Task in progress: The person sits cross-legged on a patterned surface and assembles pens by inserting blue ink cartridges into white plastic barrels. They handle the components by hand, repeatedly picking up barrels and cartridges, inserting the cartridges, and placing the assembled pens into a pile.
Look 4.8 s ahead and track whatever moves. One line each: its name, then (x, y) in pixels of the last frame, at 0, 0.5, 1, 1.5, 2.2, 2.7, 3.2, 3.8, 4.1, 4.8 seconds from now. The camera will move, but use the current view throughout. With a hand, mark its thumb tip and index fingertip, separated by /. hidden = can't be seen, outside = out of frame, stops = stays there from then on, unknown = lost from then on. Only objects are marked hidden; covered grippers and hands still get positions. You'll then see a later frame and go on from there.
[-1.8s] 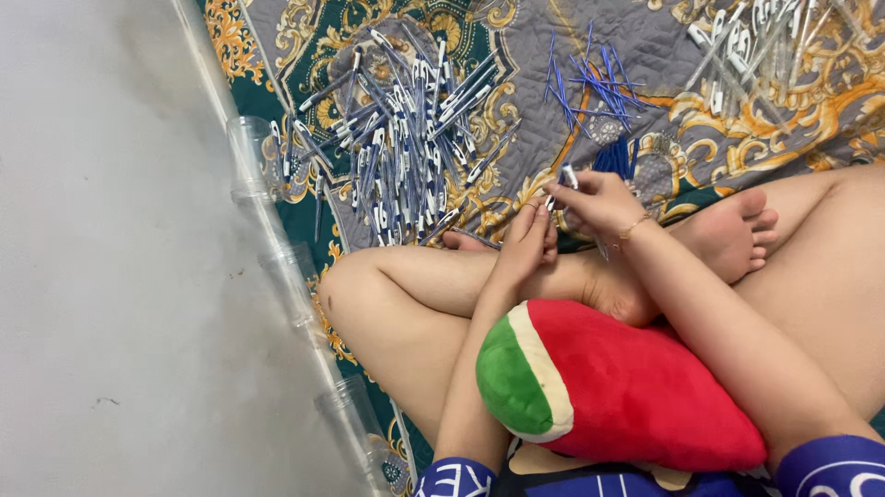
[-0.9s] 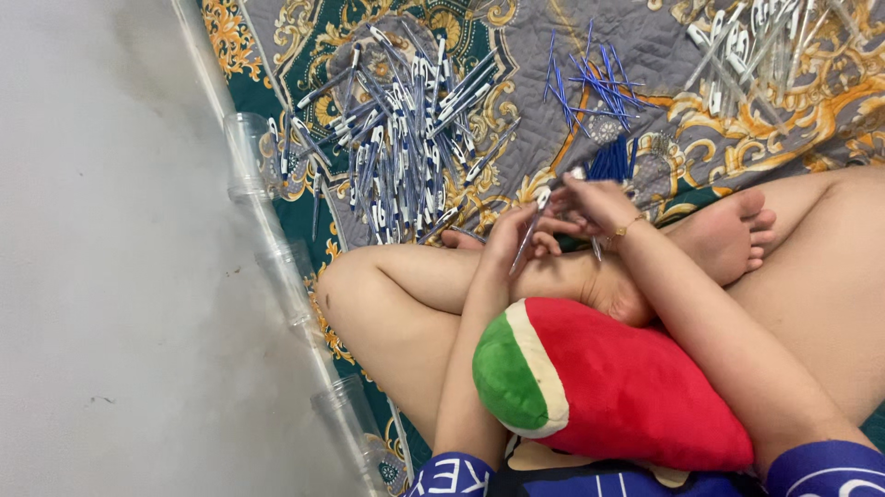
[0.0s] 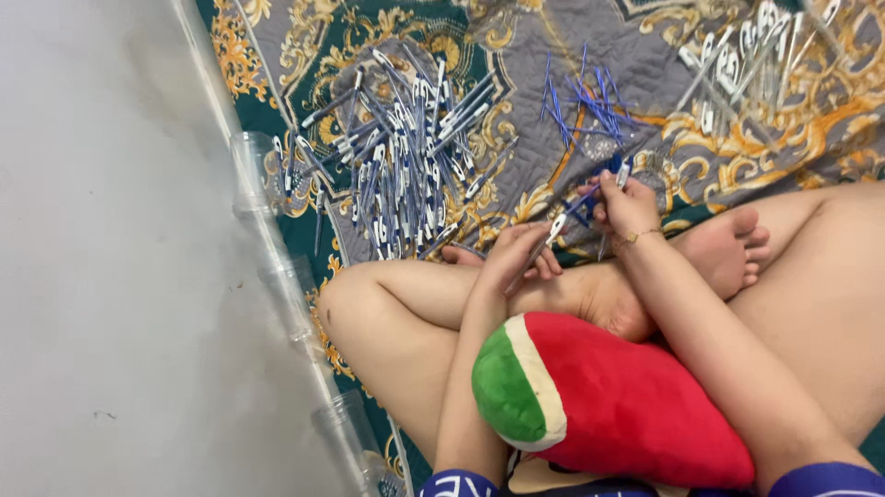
clear pen with white clip and blue button: (615, 197) (625, 194) (605, 205) (758, 71) (760, 83) (612, 103) (585, 391) (591, 392) (781, 124) (585, 211)
clear pen barrel with white clip: (546, 242) (545, 240) (535, 231) (550, 206) (648, 219) (588, 219) (498, 220) (512, 166) (538, 181) (515, 212)
thin blue ink cartridge: (579, 202) (586, 197) (572, 206) (715, 115) (724, 120) (584, 111) hidden hidden hidden hidden
watermelon plush pillow: (608, 398) (608, 398) (608, 398) (608, 398) (608, 398) (608, 398) (601, 424) (621, 435) (606, 411) (606, 411)
left hand: (550, 224)/(557, 229) (569, 244)/(566, 234) (558, 226)/(556, 237) (567, 200)/(568, 215) (664, 210)/(650, 225) (603, 226)/(580, 236) (511, 207)/(502, 245) (525, 157)/(542, 171) (546, 165)/(562, 178) (516, 201)/(522, 184)
right hand: (604, 168)/(593, 178) (619, 166)/(606, 174) (584, 175)/(579, 185) (726, 55)/(720, 88) (726, 79)/(725, 100) (588, 102)/(604, 96) (552, 430)/(561, 375) (552, 398)/(586, 388) (724, 120)/(704, 118) (553, 206)/(546, 197)

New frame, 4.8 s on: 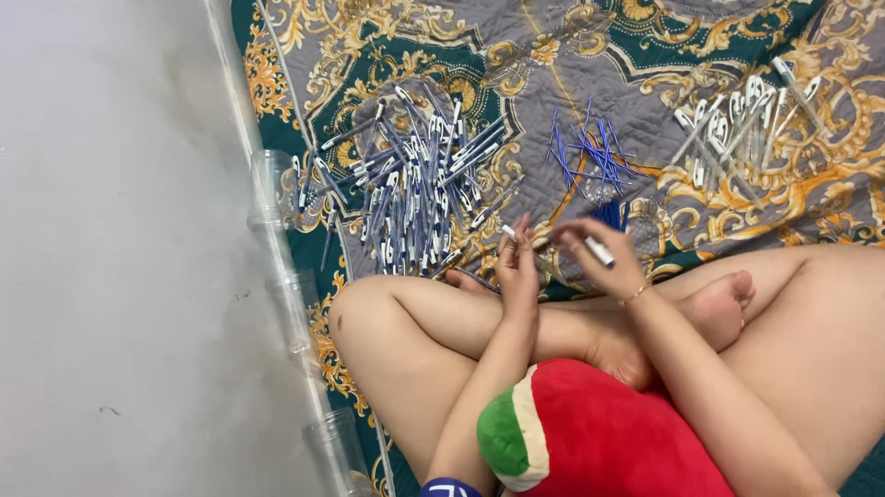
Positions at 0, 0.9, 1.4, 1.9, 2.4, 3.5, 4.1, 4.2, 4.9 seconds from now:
clear pen with white clip and blue button: (585, 244) (557, 269) (654, 226) (654, 220) (621, 223) (578, 270) (593, 252) (609, 244) (598, 246)
clear pen barrel with white clip: hidden hidden hidden (490, 240) (518, 243) (524, 242) (552, 280) (559, 276) (530, 260)
dark blue pen plunger: hidden hidden hidden hidden hidden (524, 214) (578, 249) (585, 247) (540, 221)
left hand: (520, 230)/(526, 214) (497, 213)/(487, 205) (483, 249)/(473, 249) (510, 240)/(499, 227) (503, 226)/(508, 224) (514, 233)/(533, 227) (563, 259)/(570, 275) (565, 259)/(571, 276) (529, 238)/(547, 249)
right hand: (555, 237)/(549, 228) (532, 260)/(544, 232) (644, 197)/(615, 207) (678, 197)/(652, 187) (628, 205)/(596, 212) (553, 268)/(556, 262) (559, 239)/(571, 259) (573, 225)/(584, 240) (576, 241)/(568, 236)

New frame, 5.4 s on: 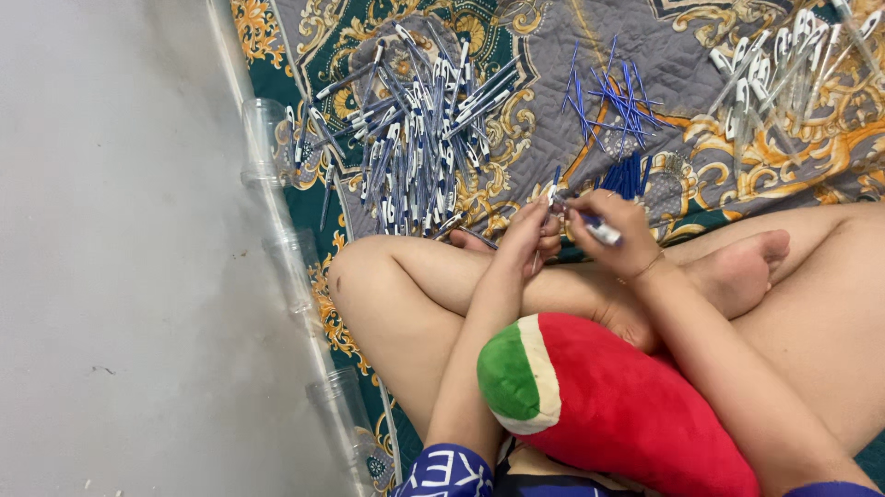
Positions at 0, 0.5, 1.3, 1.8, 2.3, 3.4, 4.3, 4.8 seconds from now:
clear pen with white clip and blue button: (592, 224) (632, 200) (662, 192) (648, 199) (603, 164) (582, 184) (605, 222) (719, 142)
clear pen barrel with white clip: (546, 217) (567, 225) (573, 231) (565, 221) (566, 209) (552, 230) (549, 187) (694, 116)
thin blue ink cartridge: hidden hidden (612, 182) (608, 180) (585, 136) hidden hidden hidden
dark blue pen plunger: (557, 175) (594, 189) hidden hidden hidden hidden hidden hidden
left hand: (546, 194)/(557, 201) (570, 204)/(580, 213) (582, 213)/(587, 217) (570, 205)/(576, 206) (566, 195)/(578, 199) (554, 221)/(564, 227) (548, 177)/(557, 178) (481, 157)/(468, 172)
right hand: (567, 215)/(566, 205) (613, 170)/(600, 181) (643, 160)/(636, 181) (614, 176)/(623, 182) (570, 167)/(584, 170) (555, 193)/(559, 202) (577, 229)/(593, 237) (716, 155)/(728, 153)

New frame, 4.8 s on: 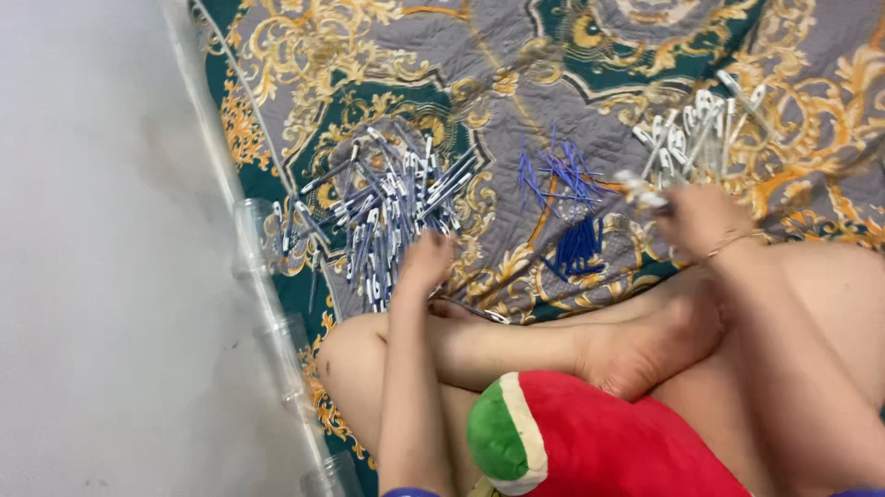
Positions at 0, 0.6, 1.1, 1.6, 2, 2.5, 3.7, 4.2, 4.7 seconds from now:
clear pen with white clip and blue button: (655, 203) (626, 233) (669, 223) (580, 261) (574, 280) (555, 301) (579, 217) (596, 245) (571, 274)
clear pen barrel with white clip: hidden (372, 241) (351, 248) (524, 271) (519, 264) (520, 262) (538, 261) (514, 262) (512, 269)
dark blue pen plunger: hidden hidden hidden (520, 243) (523, 238) (528, 240) (559, 236) hidden hidden
left hand: (453, 234)/(443, 247) (379, 251)/(382, 254) (336, 234)/(352, 225) (525, 268)/(534, 256) (523, 268)/(532, 250) (515, 272)/(523, 256) (535, 268)/(545, 256) (515, 265)/(515, 254) (512, 273)/(514, 273)
right hand: (655, 214)/(666, 211) (604, 249)/(610, 220) (638, 222)/(667, 183) (557, 243)/(550, 249) (546, 269)/(545, 260) (532, 289)/(532, 286) (551, 218)/(568, 237) (610, 213)/(558, 242) (544, 265)/(539, 257)

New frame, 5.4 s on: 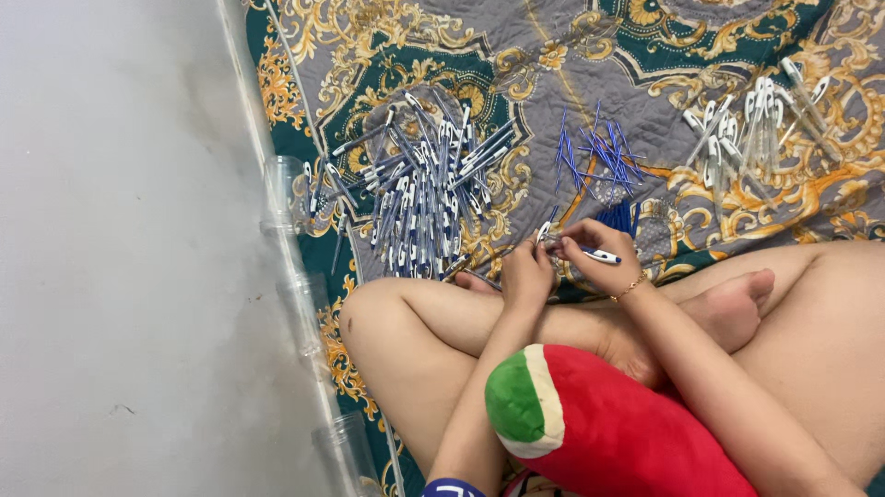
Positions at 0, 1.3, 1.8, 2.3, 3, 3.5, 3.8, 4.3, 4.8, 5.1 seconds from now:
clear pen with white clip and blue button: (586, 251) (638, 221) (660, 224) (683, 209) (631, 106) (625, 193) (621, 208) (586, 247) (673, 149) (668, 186)
clear pen barrel with white clip: (541, 239) (562, 250) (559, 250) (556, 246) (560, 246) (554, 245) (539, 236) (547, 254) (583, 270) (594, 274)
thin blue ink cartridge: hidden (595, 228) (611, 221) (623, 213) (617, 138) hidden hidden hidden hidden hidden
left hand: (538, 243)/(539, 238) (569, 256)/(569, 252) (565, 254)/(567, 250) (557, 250)/(561, 246) (563, 248)/(562, 244) (556, 247)/(557, 245) (546, 240)/(552, 246) (526, 262)/(533, 269) (571, 281)/(569, 281) (589, 287)/(589, 274)
right hand: (559, 242)/(555, 235) (625, 199)/(604, 208) (641, 192)/(627, 199) (664, 182)/(649, 191) (607, 112)/(615, 117) (615, 214)/(639, 205) (610, 205)/(636, 219) (555, 236)/(554, 260) (635, 166)/(641, 165) (654, 204)/(665, 183)

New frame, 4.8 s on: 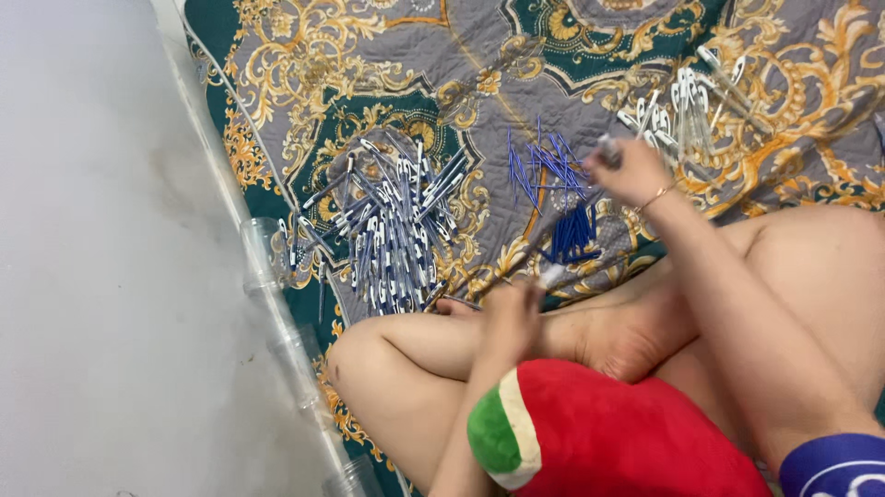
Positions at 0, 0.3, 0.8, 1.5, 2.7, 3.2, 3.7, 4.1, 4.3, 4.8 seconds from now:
clear pen with white clip and blue button: (610, 153) (618, 185) (538, 217) hidden (661, 131) (587, 111) (569, 177) (584, 230) (592, 214) (551, 220)
clear pen barrel with white clip: (546, 282) (553, 285) (503, 192) hidden hidden hidden hidden hidden hidden hidden
clear pen with white clip and blue refill: hidden hidden hidden (372, 255) (429, 219) (463, 182) (458, 201) (480, 241) stops
left hand: (537, 295)/(536, 294) (550, 298)/(549, 286) (511, 199)/(505, 188) (384, 272)/(385, 267) (437, 202)/(445, 185) (446, 161)/(463, 159) (434, 185)/(457, 171) (456, 228)/(479, 229) (459, 217)/(474, 211) (469, 219)/(485, 211)
right hand: (579, 174)/(585, 172) (609, 205)/(616, 182) (507, 235)/(509, 198) (706, 121)/(728, 109) (639, 102)/(612, 155) (593, 68)/(545, 131) (522, 178)/(527, 160) (575, 227)/(571, 228) (575, 204)/(577, 209) (537, 204)/(533, 219)

